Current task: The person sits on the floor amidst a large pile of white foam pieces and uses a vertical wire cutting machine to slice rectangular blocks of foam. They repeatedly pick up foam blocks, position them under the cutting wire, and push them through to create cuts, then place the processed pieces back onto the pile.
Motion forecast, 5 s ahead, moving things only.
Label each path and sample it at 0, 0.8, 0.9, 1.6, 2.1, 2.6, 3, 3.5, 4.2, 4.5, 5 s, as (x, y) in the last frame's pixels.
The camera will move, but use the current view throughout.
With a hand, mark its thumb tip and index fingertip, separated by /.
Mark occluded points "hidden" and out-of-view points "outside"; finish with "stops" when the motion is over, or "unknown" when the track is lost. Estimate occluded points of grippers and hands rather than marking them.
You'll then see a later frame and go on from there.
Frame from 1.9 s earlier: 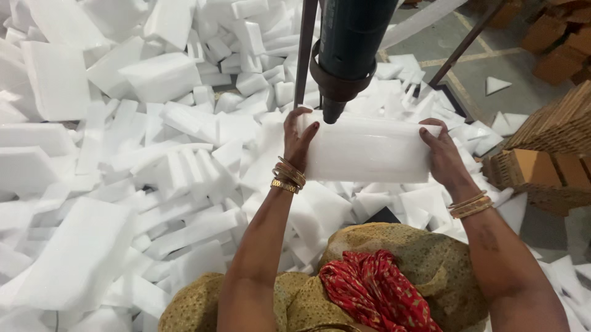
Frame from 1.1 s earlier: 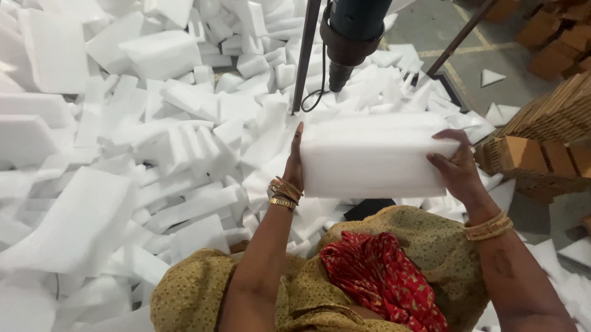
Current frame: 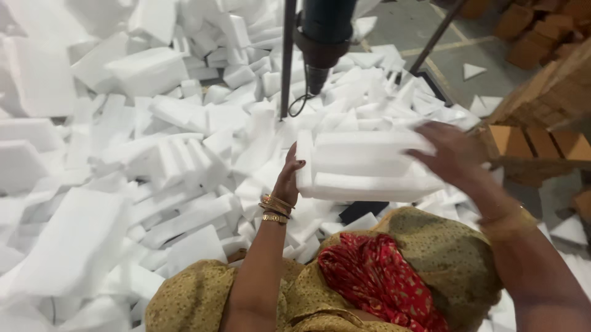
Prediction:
long white foam box: (368, 166) (357, 143) (357, 139) (378, 159) (394, 177) (363, 148) (348, 110) (343, 130) (335, 187) (328, 202) (227, 144)
left hand: (301, 163)/(301, 139) (302, 135)/(300, 115) (304, 132)/(302, 110) (338, 193)/(319, 144) (356, 198)/(331, 150) (310, 147)/(299, 142) (296, 92)/(290, 93) (294, 109)/(292, 114) (284, 124)/(295, 133) (295, 145)/(301, 163) (99, 140)/(155, 143)
right hand: (403, 154)/(411, 128) (342, 126)/(355, 110) (343, 123)/(356, 108) (372, 149)/(374, 139) (379, 167)/(381, 143) (343, 164)/(346, 143) (337, 117)/(343, 99) (325, 138)/(328, 122) (318, 161)/(317, 157) (317, 174)/(314, 172) (325, 162)/(317, 147)

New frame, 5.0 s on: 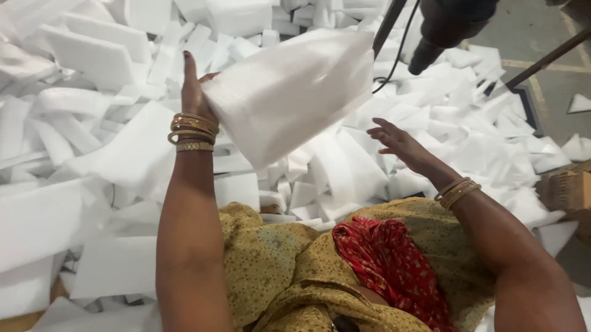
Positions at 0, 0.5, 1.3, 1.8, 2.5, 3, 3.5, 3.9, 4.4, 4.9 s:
long white foam box: (291, 92) (207, 60) (229, 60) (281, 96) (350, 135) (360, 135) (355, 140) (353, 141) stops
small square white foam piece: (236, 191) (236, 191) (247, 190) (419, 135) (453, 162) (458, 153) (435, 159) (433, 158) stops
left hand: (185, 53)/(227, 72) (134, 58)/(134, 27) (187, 47)/(173, 25) (203, 75)/(215, 75) (289, 110)/(295, 105) (284, 96)/(295, 101) (307, 99)/(312, 108) (303, 102)/(307, 110) (300, 101)/(304, 109) (297, 100)/(300, 109)
right hand: (381, 136)/(374, 122) (294, 166)/(295, 156) (256, 200)/(262, 179) (444, 144)/(432, 130) (457, 156)/(434, 141) (463, 149)/(441, 142) (438, 180)/(443, 144) (433, 160)/(436, 143) (445, 145)/(430, 143) (442, 147)/(428, 144)

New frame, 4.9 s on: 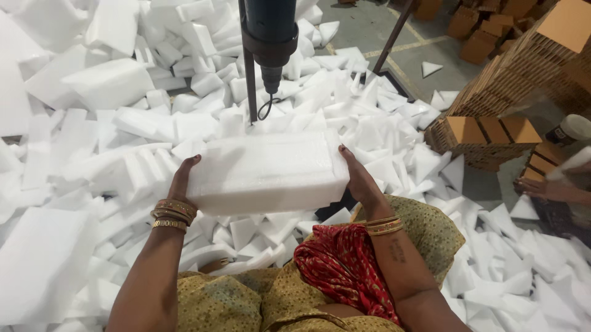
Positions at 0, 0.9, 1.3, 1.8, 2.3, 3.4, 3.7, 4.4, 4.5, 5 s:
long white foam box: (266, 172) (260, 177) (239, 162) (223, 142) (236, 165) (254, 170) (276, 160) (283, 202) (268, 207) (282, 228)
small square white foam piece: (337, 160) (329, 163) (307, 137) (290, 111) (302, 147) (323, 148) (336, 125) (250, 150) (224, 156) (221, 183)
left hand: (198, 156)/(208, 161) (192, 169)/(203, 173) (168, 167)/(177, 164) (150, 159)/(161, 157) (164, 164)/(169, 154) (184, 174)/(189, 170) (208, 182)/(210, 175) (210, 193)/(211, 126) (210, 206)/(211, 132) (233, 202)/(227, 157)
right hand: (344, 149)/(335, 148) (326, 148)/(323, 134) (309, 114)/(296, 106) (299, 77)/(281, 70) (299, 123)/(288, 115) (356, 141)/(335, 147) (328, 196)/(312, 175) (331, 219)/(314, 218) (323, 200)/(306, 188) (299, 182)/(296, 181)

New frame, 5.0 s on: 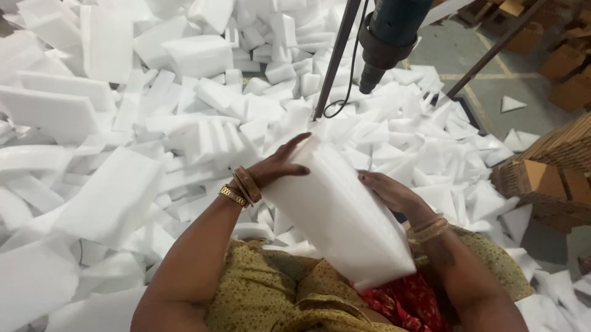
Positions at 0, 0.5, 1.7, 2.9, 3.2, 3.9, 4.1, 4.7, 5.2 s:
long white foam box: (337, 214) (339, 198) (390, 133) (372, 169) (370, 175) (384, 147) (388, 165) (383, 163) (382, 181)
small square white foam piece: (291, 157) (284, 166) (335, 118) (313, 162) (308, 171) (311, 146) (316, 152) (317, 152) (337, 166)
left hand: (307, 174)/(307, 133) (299, 153)/(293, 142) (344, 97)/(336, 87) (323, 127)/(331, 126) (319, 128)/(329, 124) (310, 120)/(333, 136) (328, 129)/(322, 122) (319, 121)/(320, 131) (351, 146)/(328, 134)
right hand: (361, 177)/(355, 176) (397, 225)/(398, 199) (450, 125)/(440, 123) (429, 148)/(420, 147) (427, 150)/(419, 149) (464, 144)/(463, 127) (479, 136)/(461, 136) (427, 169)/(436, 137) (373, 170)/(379, 152)

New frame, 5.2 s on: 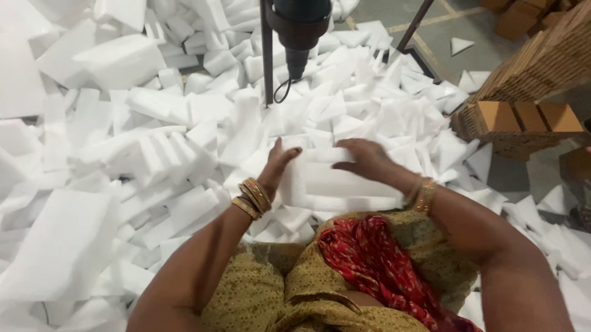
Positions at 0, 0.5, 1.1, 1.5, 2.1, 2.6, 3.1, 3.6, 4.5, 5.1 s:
long white foam box: (344, 177) (340, 147) (354, 129) (341, 157) (342, 162) (340, 164) (328, 126) (334, 80) (323, 156) (323, 184)
small square white foam piece: (294, 172) (280, 140) (291, 126) (276, 160) (268, 180) (282, 159) (276, 135) (276, 83) (274, 154) (274, 192)
left hand: (301, 151)/(276, 138) (286, 124)/(274, 111) (299, 110)/(286, 86) (279, 140)/(263, 109) (263, 134)/(247, 111) (298, 156)/(266, 130) (281, 108)/(256, 112) (274, 58)/(255, 67) (267, 110)/(262, 111) (278, 141)/(286, 143)
right hand: (332, 167)/(334, 145) (315, 128)/(325, 105) (320, 110)/(331, 85) (316, 146)/(321, 128) (318, 174)/(314, 161) (314, 148)/(320, 126) (316, 143)/(321, 119) (319, 92)/(322, 68) (301, 142)/(301, 141) (305, 148)/(298, 155)

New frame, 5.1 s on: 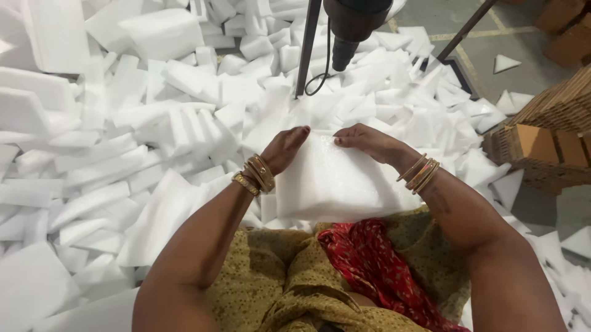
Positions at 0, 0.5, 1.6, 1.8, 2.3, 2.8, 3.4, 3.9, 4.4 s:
long white foam box: (344, 180) (329, 170) (239, 110) hidden hidden hidden hidden hidden hidden
small square white foam piece: (294, 180) (278, 160) hidden hidden hidden hidden hidden hidden hidden
flat rectangular white foam sheets: hidden hidden hidden hidden hidden hidden (192, 190) (302, 159) (264, 124)
left hand: (306, 129)/(312, 133) (259, 117)/(263, 141) (254, 127)/(247, 112) (254, 137)/(248, 122) (239, 159)/(231, 143) (233, 175)/(223, 156) (225, 193)/(212, 174) (302, 164)/(293, 132) (290, 147)/(284, 116)
right hand: (332, 141)/(324, 147) (366, 145)/(359, 143) (387, 146)/(390, 135) (391, 144)/(393, 132) (388, 147)/(389, 135) (384, 148)/(386, 137) (416, 150)/(421, 143) (338, 139)/(329, 131) (309, 175)/(309, 173)

